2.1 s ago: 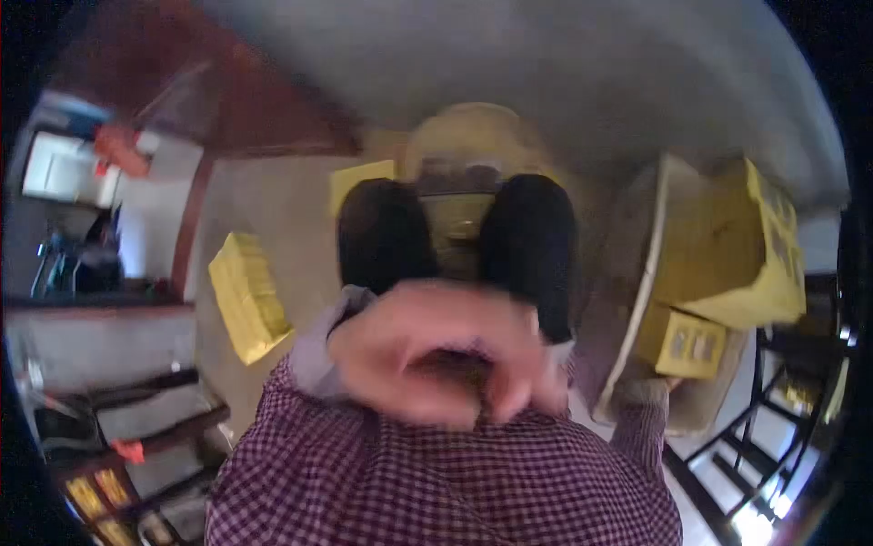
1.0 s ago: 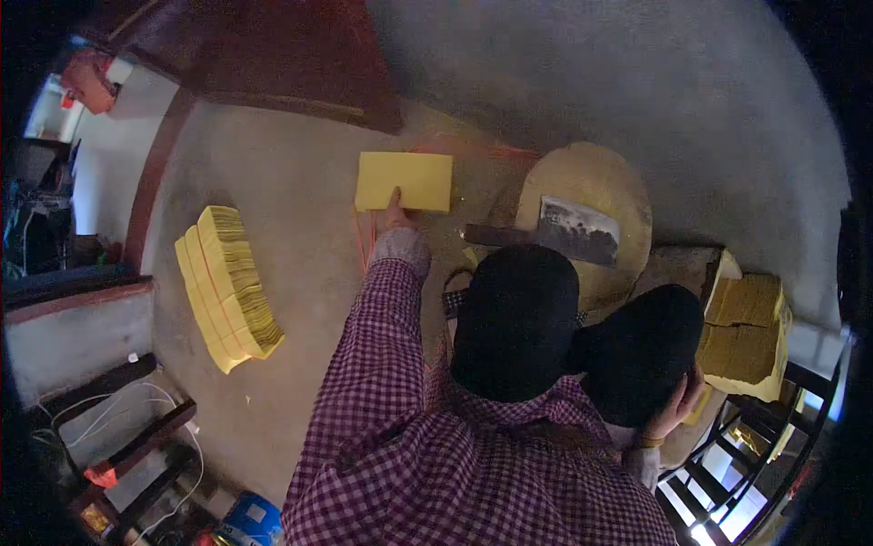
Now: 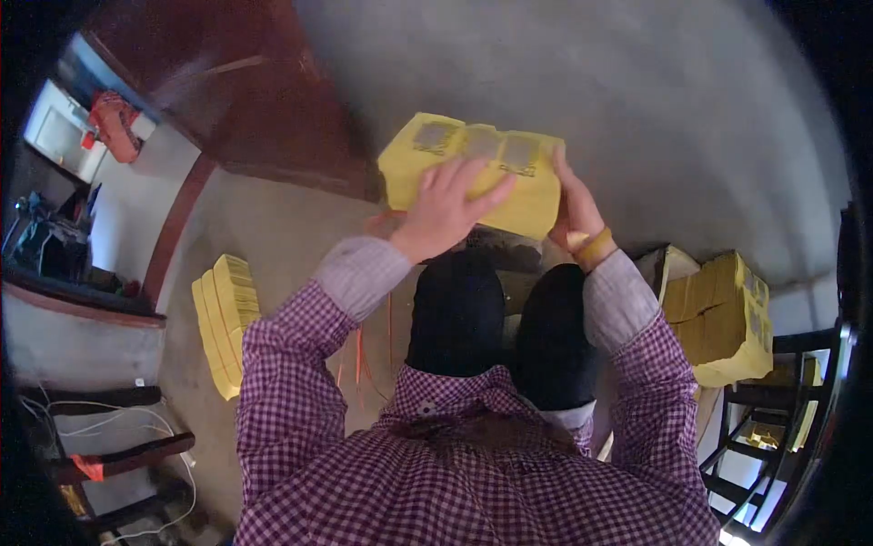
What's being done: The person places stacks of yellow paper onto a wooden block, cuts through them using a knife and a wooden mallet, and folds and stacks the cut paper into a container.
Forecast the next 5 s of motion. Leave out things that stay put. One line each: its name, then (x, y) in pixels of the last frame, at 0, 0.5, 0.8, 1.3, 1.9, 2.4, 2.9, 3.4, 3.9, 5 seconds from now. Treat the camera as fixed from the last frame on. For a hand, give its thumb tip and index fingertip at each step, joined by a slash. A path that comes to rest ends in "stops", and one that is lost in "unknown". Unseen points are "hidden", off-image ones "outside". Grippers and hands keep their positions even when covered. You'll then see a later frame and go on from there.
stack of yellow paper with three foil squares: (473, 173) (527, 162) (530, 186) (544, 191) (537, 202) (537, 186) (530, 183) stops
metal cleaver knife: (502, 251) (502, 251) (502, 251) (502, 251) (502, 251) (502, 251) (502, 251) (502, 251) (492, 250) (516, 208)
left hand: (475, 205)/(509, 177) (416, 150)/(465, 162) (499, 177)/(492, 170) (512, 189)/(492, 165) (499, 222)/(484, 179) (498, 181)/(496, 181) (478, 150)/(494, 165) (485, 164)/(488, 166) (453, 266)/(459, 231) (500, 253)/(492, 236)
right hand: (567, 152)/(522, 157) (601, 171)/(580, 167) (575, 195)/(562, 195) (569, 213)/(572, 187) (564, 246)/(567, 215) (570, 206)/(568, 204) (589, 188)/(566, 187) (579, 195)/(563, 197) (596, 174)/(600, 167) (550, 204)/(559, 175)

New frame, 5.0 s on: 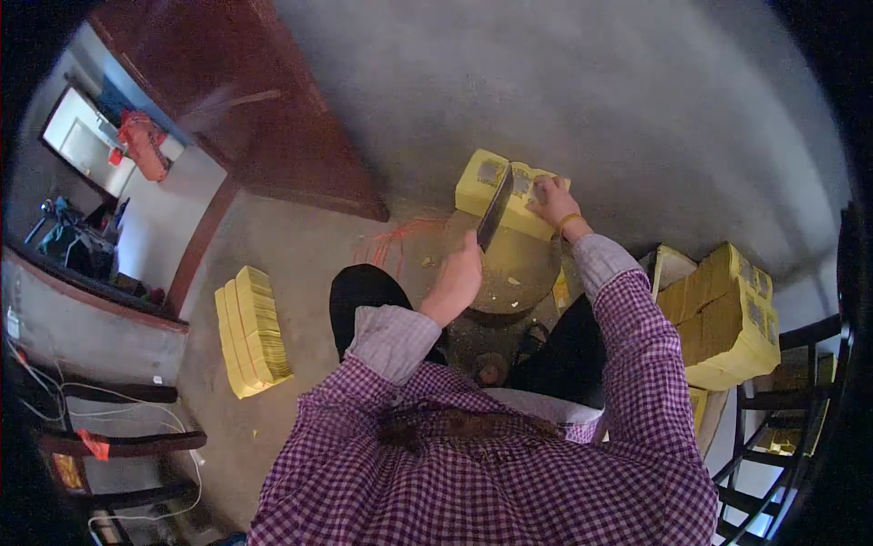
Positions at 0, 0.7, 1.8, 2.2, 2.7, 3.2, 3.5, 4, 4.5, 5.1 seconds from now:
metal cleaver knife: (494, 212) (493, 213) (494, 217) (494, 216) (497, 215) (493, 218) (493, 226) (491, 230) (477, 250) (485, 231)
wooden mallet: (491, 369) (492, 369) (569, 187) (665, 46) (687, 41) (622, 71) (535, 210) (519, 212) (517, 196) (469, 288)
left hand: (476, 249)/(470, 236) (475, 250)/(472, 253) (476, 248)/(474, 251) (476, 252)/(475, 253) (482, 250)/(480, 255) (479, 256)/(478, 261) (481, 253)/(475, 259) (480, 266)/(478, 268) (468, 288)/(462, 288) (459, 323)/(466, 311)
right hand: (530, 208)/(537, 181) (480, 359)/(488, 344) (567, 252)/(581, 237) (604, 148)/(620, 148) (613, 152)/(625, 163) (594, 200)/(600, 208) (556, 277)/(566, 254) (557, 260)/(565, 265) (543, 281)/(546, 279) (507, 375)/(515, 358)

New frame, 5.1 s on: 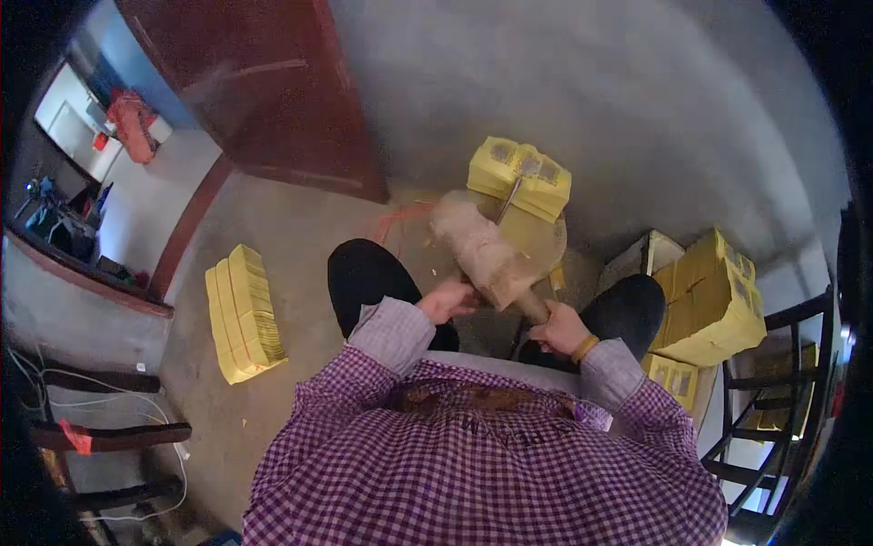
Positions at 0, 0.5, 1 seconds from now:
wooden mallet: (488, 257) (539, 327) (501, 325)
left hand: (480, 289)/(484, 280) (494, 232)/(491, 230) (496, 225)/(492, 224)
right hand: (533, 334)/(537, 320) (592, 344)/(597, 328) (511, 309)/(515, 296)

